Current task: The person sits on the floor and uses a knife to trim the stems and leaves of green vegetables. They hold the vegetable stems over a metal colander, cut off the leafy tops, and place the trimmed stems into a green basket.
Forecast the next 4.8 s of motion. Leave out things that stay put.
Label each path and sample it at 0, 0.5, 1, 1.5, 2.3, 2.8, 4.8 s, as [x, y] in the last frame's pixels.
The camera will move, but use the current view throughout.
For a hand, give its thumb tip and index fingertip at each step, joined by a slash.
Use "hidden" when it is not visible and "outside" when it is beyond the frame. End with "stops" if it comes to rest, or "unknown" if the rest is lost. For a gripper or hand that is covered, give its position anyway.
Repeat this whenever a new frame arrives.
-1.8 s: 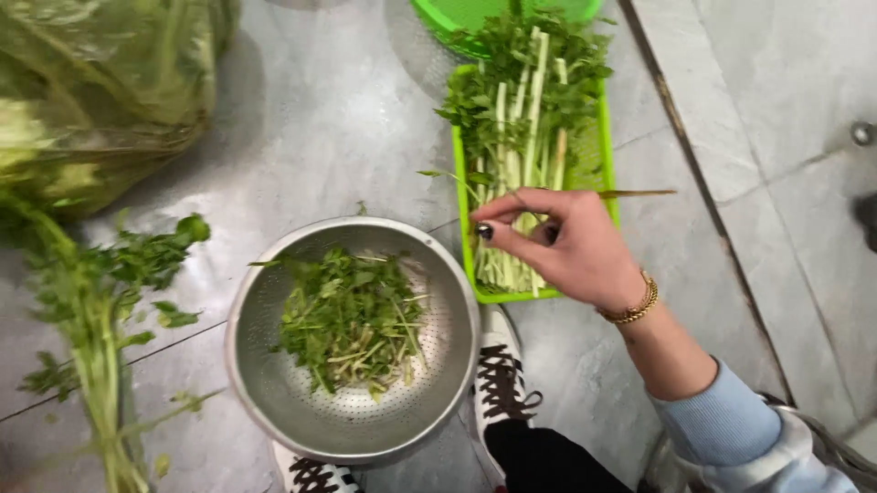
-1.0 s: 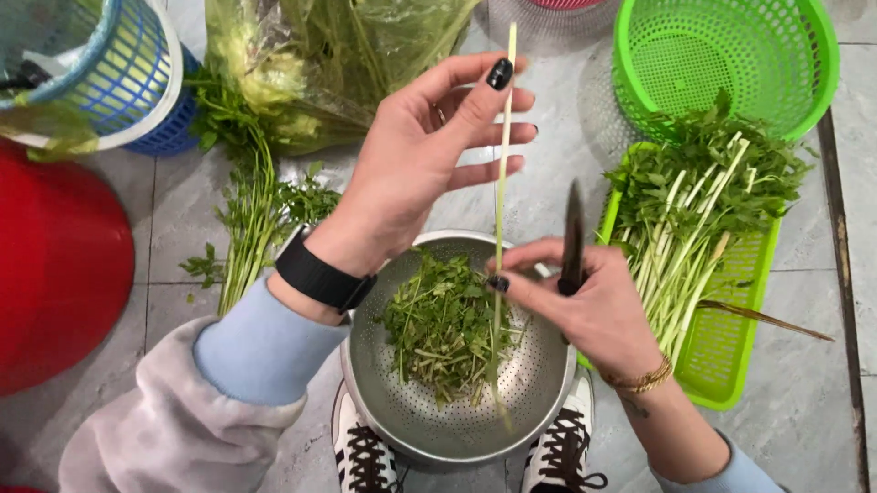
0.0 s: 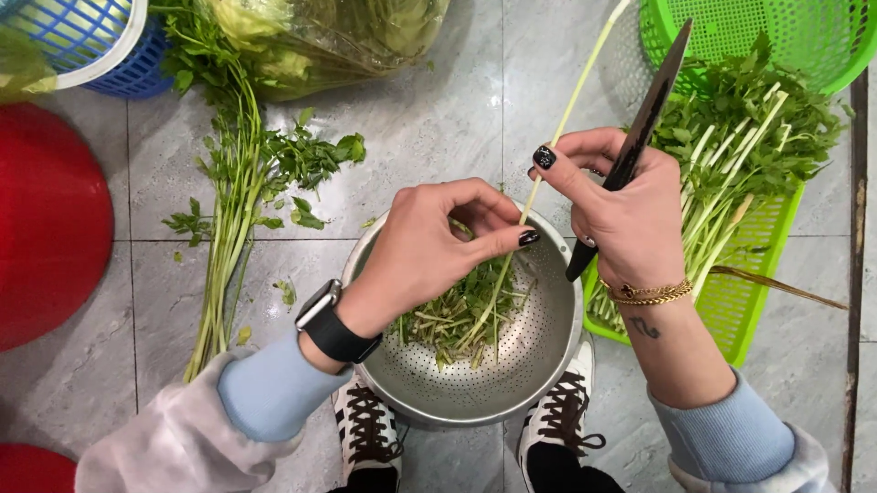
black-handled knife: [632, 148] [637, 152] [643, 175] [527, 301] hidden hidden hidden
thin pale celery stem: [543, 171] [546, 184] [552, 212] [502, 245] [500, 250] [501, 242] hidden
left hand: [525, 236]/[518, 224] [518, 223]/[508, 235] [495, 308]/[509, 296] [453, 321]/[467, 308] [454, 326]/[464, 314] [459, 328]/[474, 312] [209, 305]/[196, 288]
right hand: [542, 154]/[557, 153] [544, 154]/[563, 155] [576, 150]/[589, 161] [506, 309]/[492, 302] [494, 318]/[484, 333] [488, 308]/[475, 315] [665, 244]/[647, 267]

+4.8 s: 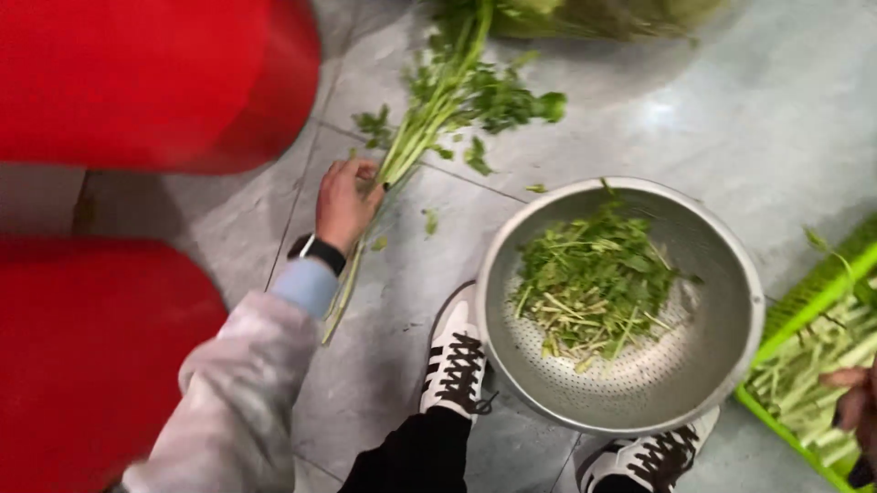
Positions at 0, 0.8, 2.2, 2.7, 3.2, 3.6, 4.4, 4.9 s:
black-handled knife: hidden [730, 331] [511, 260] [504, 204] [513, 194] [514, 213] [542, 226] [654, 256]
long forked leafy celery stalk: hidden hidden [412, 193] [447, 196] [459, 180] [469, 196] [497, 206] [612, 214]
bunch of leafy celery stalks: [428, 116] [428, 116] [428, 116] [428, 116] [428, 116] [428, 116] [428, 116] [441, 140]
left hand: [378, 191]/[376, 171] [377, 206]/[380, 188] [400, 255]/[406, 229] [419, 307]/[431, 264] [420, 316]/[431, 283] [425, 328]/[442, 296] [464, 208]/[474, 199] [436, 176]/[420, 126]
right hand: [872, 359]/[825, 371] [695, 323]/[671, 343] [471, 264]/[459, 271] [463, 188]/[459, 195] [458, 196]/[466, 183] [462, 210]/[469, 200] [493, 233]/[489, 210] [593, 240]/[603, 222]

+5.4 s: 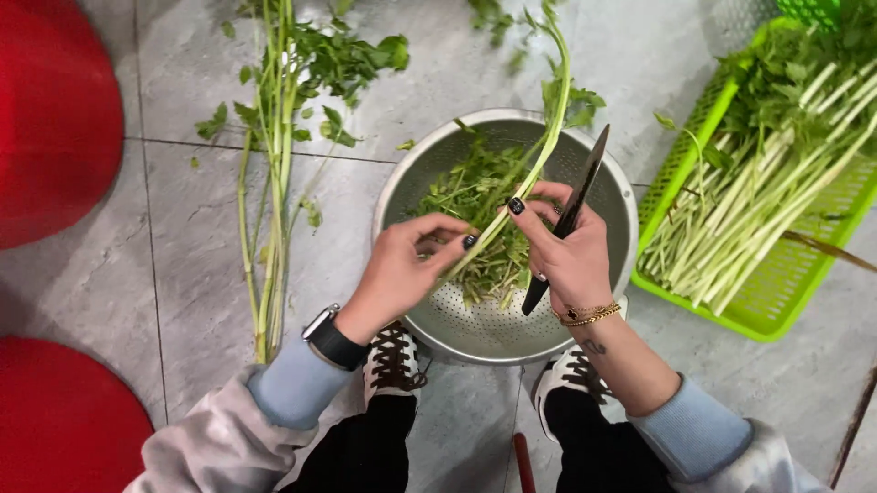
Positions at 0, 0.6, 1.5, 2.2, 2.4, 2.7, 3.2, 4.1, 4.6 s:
black-handled knife: [569, 219] [604, 223] [614, 240] [576, 223] [597, 217] [570, 241] [553, 282] [528, 260] [516, 259]
long forked leafy celery stalk: [528, 185] [563, 197] [585, 209] [565, 206] [567, 202] [551, 211] [548, 211] [576, 184] [576, 183]
thin leafy celery sprig: hidden [510, 191] [440, 151] [506, 242] [544, 221] [529, 220] [479, 213] [477, 241] [477, 242]
left hand: [464, 246]/[473, 231] [445, 282]/[454, 271] [389, 251]/[396, 245] [456, 322]/[464, 306] [471, 330]/[476, 321] [461, 261]/[479, 246] [480, 262]/[482, 242] [475, 266]/[479, 253] [475, 269]/[476, 256]
right hand: [516, 206]/[527, 195] [559, 203]/[564, 189] [575, 216]/[579, 205] [530, 205]/[505, 220] [542, 202]/[539, 236] [498, 253]/[497, 269] [481, 287]/[487, 267] [490, 254]/[485, 226] [479, 257]/[484, 233]

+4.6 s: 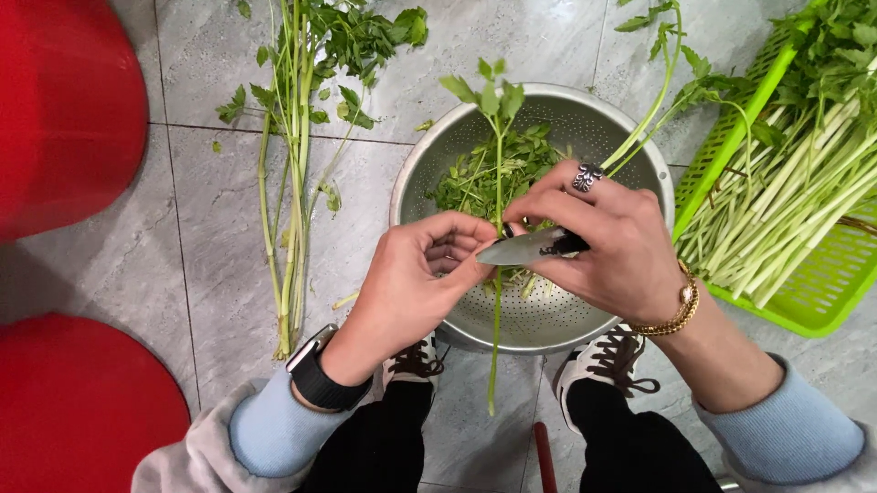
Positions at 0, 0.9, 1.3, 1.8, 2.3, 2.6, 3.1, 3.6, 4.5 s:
black-handled knife: [541, 245] [550, 222] [535, 239] [526, 241] [568, 194] [604, 148] [615, 133] [560, 211] [570, 219]
long forked leafy celery stalk: [610, 162] [616, 154] [607, 162] [606, 163] [541, 212] [558, 203] [561, 199] [575, 186] [572, 186]
thin leafy celery sprig: [499, 226] [489, 226] [487, 224] [488, 225] [483, 229] [464, 221] [478, 217] [486, 200] [499, 227]
left hand: [496, 255]/[498, 241] [484, 246]/[490, 233] [481, 244]/[487, 232] [491, 253]/[489, 238] [476, 248]/[482, 235] [462, 236]/[466, 224] [474, 240]/[479, 221] [486, 231]/[488, 217] [480, 220]/[480, 205]
right hand: [501, 242]/[507, 217] [511, 223]/[510, 190] [503, 229]/[495, 201] [493, 238]/[495, 211] [536, 187]/[532, 177] [562, 151]/[555, 148] [569, 144]/[568, 149] [503, 253]/[499, 247] [511, 262]/[515, 267]

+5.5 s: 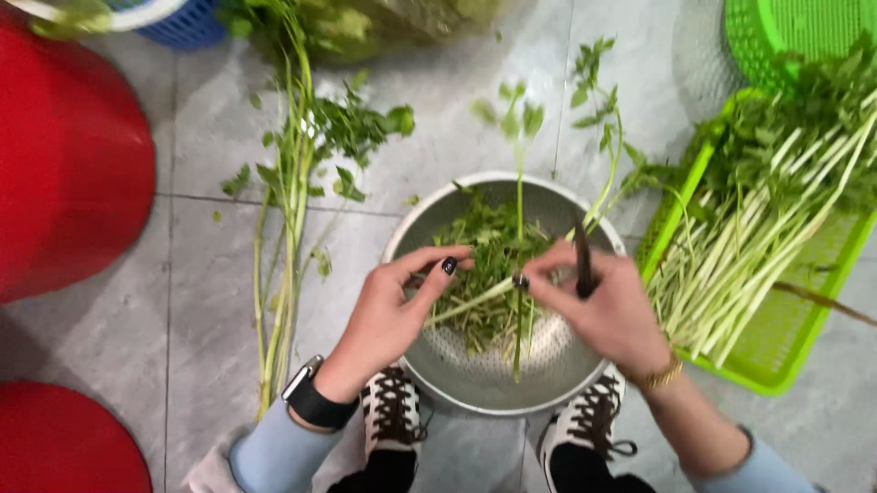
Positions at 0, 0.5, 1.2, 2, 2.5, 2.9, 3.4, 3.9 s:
black-handled knife: [582, 260] [551, 344] [539, 359] [561, 327] [529, 282] [556, 252] [537, 276] [487, 290]
long forked leafy celery stalk: [582, 229] [549, 248] [544, 255] [551, 247] [566, 241] [581, 220] [551, 249] [547, 250]
thin leafy celery sprig: [521, 240] [479, 279] [474, 288] [479, 298] [499, 310] [494, 318] [456, 293] [462, 296]
left hand: [450, 272]/[472, 253] [464, 279]/[468, 247] [463, 282]/[467, 266] [481, 306]/[486, 285] [491, 318]/[499, 297] [489, 323]/[500, 303] [454, 298]/[468, 275] [462, 300]/[449, 266]
right hand: [515, 285]/[519, 271] [497, 350]/[494, 339] [490, 358]/[490, 349] [584, 337]/[529, 258] [561, 304]/[513, 263] [588, 279]/[558, 239] [559, 306]/[515, 249] [516, 315]/[485, 272]

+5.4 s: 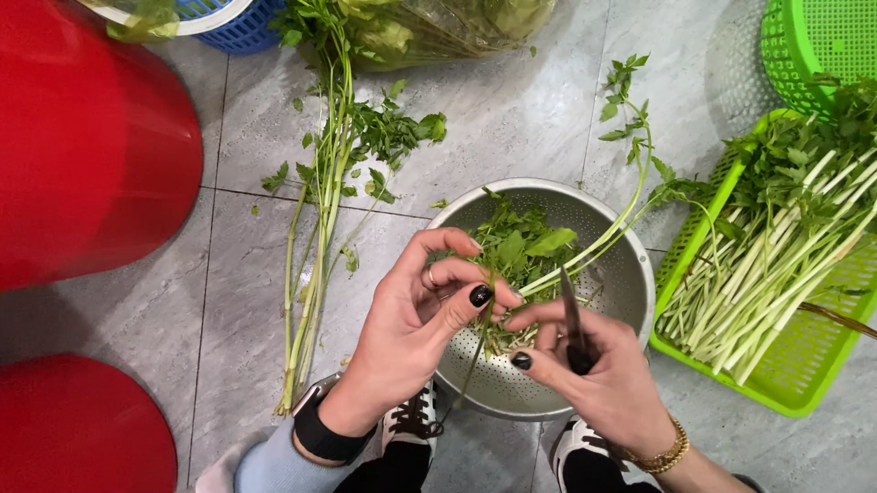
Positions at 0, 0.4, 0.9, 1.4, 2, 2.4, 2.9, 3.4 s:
black-handled knife: [573, 326] [564, 352] [664, 324] [716, 287] [757, 258] [795, 286] [749, 284] [764, 330]
long forked leafy celery stalk: [586, 253] [597, 251] [617, 263] [600, 262] stops
thin leafy celery sprig: [489, 299] [493, 296] [600, 315] [836, 265] hidden hidden hidden hidden
left hand: [482, 291]/[477, 261] [482, 285]/[474, 255] [503, 275]/[513, 243] [475, 280]/[486, 290] [481, 296]/[489, 293] [485, 301]/[494, 297] [487, 306]/[497, 302] [488, 310]/[500, 306]
right hand: [519, 354]/[511, 330] [503, 369]/[494, 339] [604, 320]/[603, 315] [842, 257]/[840, 267] [723, 264]/[767, 255] [751, 287]/[802, 286] [721, 286]/[758, 285] [719, 328]/[764, 318]

